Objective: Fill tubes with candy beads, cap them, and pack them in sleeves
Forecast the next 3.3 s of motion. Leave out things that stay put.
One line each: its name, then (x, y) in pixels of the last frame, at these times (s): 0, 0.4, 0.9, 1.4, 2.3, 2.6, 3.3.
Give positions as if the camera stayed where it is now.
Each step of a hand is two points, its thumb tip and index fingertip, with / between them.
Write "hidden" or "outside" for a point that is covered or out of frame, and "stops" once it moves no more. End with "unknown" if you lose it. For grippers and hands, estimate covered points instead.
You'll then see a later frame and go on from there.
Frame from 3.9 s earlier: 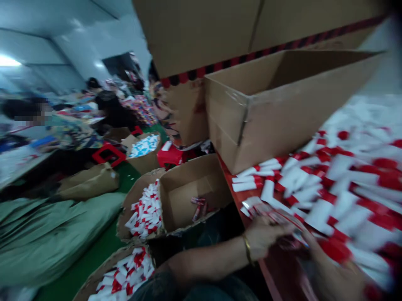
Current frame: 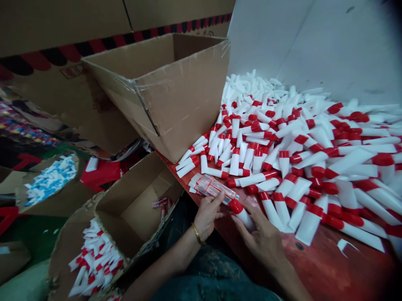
white tube with red cap: (241, 214) (247, 212) (256, 207) (257, 214) (242, 207) (238, 206) (220, 191)
red printed plastic sleeve: (221, 191) (221, 194) (230, 200) (229, 197) (228, 192) (215, 181) (221, 193)
left hand: (225, 190)/(229, 199) (226, 190)/(226, 198) (234, 197)/(235, 202) (228, 190)/(229, 196) (239, 194)/(238, 194) (227, 184)/(226, 186) (228, 190)/(230, 194)
right hand: (237, 217)/(241, 202) (242, 215)/(245, 202) (246, 206)/(253, 197) (250, 217)/(254, 201) (237, 211)/(240, 198) (248, 217)/(245, 225) (234, 213)/(230, 212)

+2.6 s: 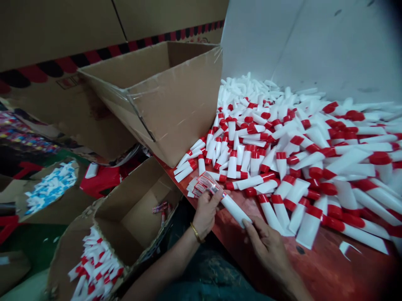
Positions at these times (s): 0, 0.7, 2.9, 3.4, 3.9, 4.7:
white tube with red cap: (235, 210) (217, 196) hidden hidden hidden hidden
red printed plastic sleeve: (211, 186) (218, 197) hidden hidden hidden hidden
white tube with red cap: (270, 214) (270, 214) hidden hidden hidden (229, 185)
left hand: (223, 188)/(222, 190) (223, 195)/(227, 198) (211, 180)/(212, 177) unknown
right hand: (245, 222)/(243, 229) (231, 218)/(227, 217) unknown

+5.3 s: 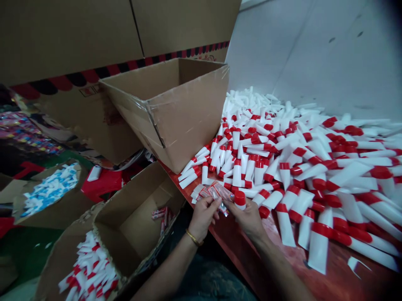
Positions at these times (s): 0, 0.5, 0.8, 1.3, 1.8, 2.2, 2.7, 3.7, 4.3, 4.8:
white tube with red cap: (240, 203) (243, 204) (247, 215) (259, 215) (246, 221) (243, 221) (226, 200) (149, 222) (154, 233) (154, 233)
red printed plastic sleeve: (219, 198) (222, 195) (221, 196) (226, 204) (229, 204) (225, 201) (227, 201) (149, 224) (155, 234) (155, 234)
white tube with red cap: (285, 226) (285, 226) (285, 226) (285, 226) (285, 226) (285, 226) (285, 226) (281, 217) (241, 197) (236, 200)
left hand: (222, 197)/(219, 207) (224, 195)/(223, 200) (219, 194)/(221, 193) (225, 200)/(226, 200) (225, 197)/(225, 198) (232, 202)/(233, 202) (232, 203)/(234, 206) (154, 221)/(151, 225) (212, 199)/(204, 186) (211, 199)/(205, 183)
right hand: (225, 200)/(228, 204) (229, 199)/(231, 204) (241, 214)/(240, 210) (239, 213)/(240, 209) (245, 225)/(243, 214) (237, 222)/(237, 208) (243, 222)/(236, 221) (279, 219)/(287, 212) (235, 196)/(240, 197) (226, 188)/(227, 188)

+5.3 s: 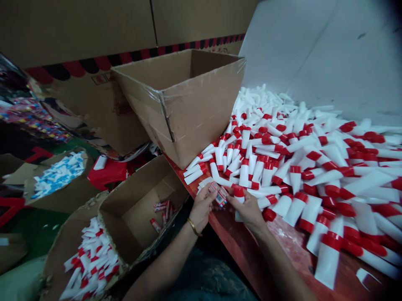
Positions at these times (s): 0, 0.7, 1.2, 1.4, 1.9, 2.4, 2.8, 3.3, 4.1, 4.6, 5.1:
white tube with red cap: (239, 203) (241, 201) (246, 196) (253, 194) (249, 204) (254, 206) (256, 209) (263, 217) (262, 212) (252, 218) (245, 217)
red printed plastic sleeve: (219, 194) (221, 192) (225, 185) (233, 186) (227, 187) (230, 196) (230, 196) (233, 202) (235, 203) (228, 199) (232, 196)
left hand: (218, 189)/(214, 183) (219, 188)/(220, 201) (220, 186)/(218, 195) (221, 187)/(216, 186) (230, 188)/(224, 197) (235, 196)/(231, 201) (230, 188)/(230, 194) (231, 194)/(230, 198) (231, 197)/(230, 198) (227, 193)/(226, 194) (241, 204)/(236, 196)
right hand: (226, 194)/(230, 193) (231, 189)/(233, 190) (235, 186)/(238, 187) (241, 184)/(245, 186) (234, 194)/(238, 193) (238, 195)/(243, 199) (247, 197)/(245, 197) (245, 206)/(248, 203) (247, 200)/(249, 205) (246, 220)/(243, 210) (236, 218)/(244, 196)

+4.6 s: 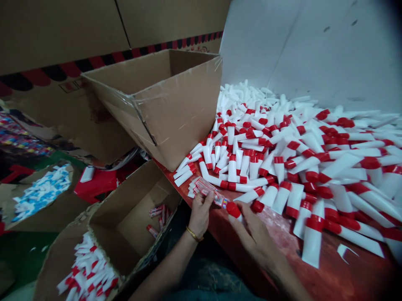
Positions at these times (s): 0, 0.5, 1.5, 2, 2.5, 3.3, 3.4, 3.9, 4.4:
white tube with red cap: (236, 213) (230, 213) (219, 193) (214, 196) hidden hidden hidden hidden hidden
white tube with red cap: (249, 196) (249, 196) (249, 196) (249, 196) (245, 202) (255, 198) (231, 192) (231, 194) (230, 207)
left hand: (213, 191)/(213, 192) (228, 201)/(223, 193) (224, 195)/(227, 195) (221, 202)/(224, 201) unknown
right hand: (233, 216)/(230, 206) (225, 215)/(232, 192) (228, 215)/(228, 224) (220, 214)/(223, 225) (253, 207)/(244, 198) (242, 196)/(245, 193) (221, 190)/(223, 188) (219, 191)/(223, 194) (232, 206)/(227, 197)

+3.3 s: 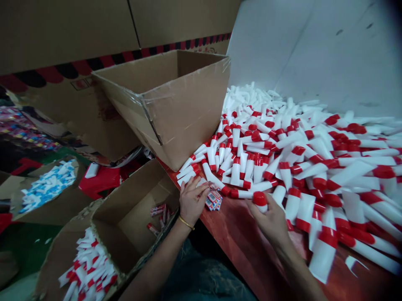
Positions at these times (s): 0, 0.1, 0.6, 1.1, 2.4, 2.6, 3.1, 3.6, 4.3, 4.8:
white tube with red cap: (261, 203) (236, 195) (237, 197) (237, 211) (225, 195) (223, 198) (216, 199) (183, 214) (141, 232) (141, 232)
red printed plastic sleeve: hidden (215, 197) (215, 195) (214, 195) (226, 197) (224, 200) (216, 201) (180, 216) (140, 233) (140, 233)
white tube with red cap: hidden (283, 218) (283, 218) (283, 218) (283, 218) (283, 218) (283, 218) (282, 215) (271, 223) (235, 197)
left hand: (208, 190)/(210, 186) (212, 193)/(214, 189) (218, 192)/(220, 197) (212, 187)/(213, 191) (231, 202)/(232, 201) (227, 198)/(226, 191) (225, 202)/(222, 197) unknown
right hand: (247, 200)/(250, 197) (225, 193)/(227, 191) (223, 193)/(227, 197) (236, 210)/(231, 200) (233, 212)/(227, 215) (231, 215)/(225, 214) (227, 215)/(222, 217) (297, 219)/(281, 207) (268, 225)/(265, 217) (222, 192)/(223, 193)

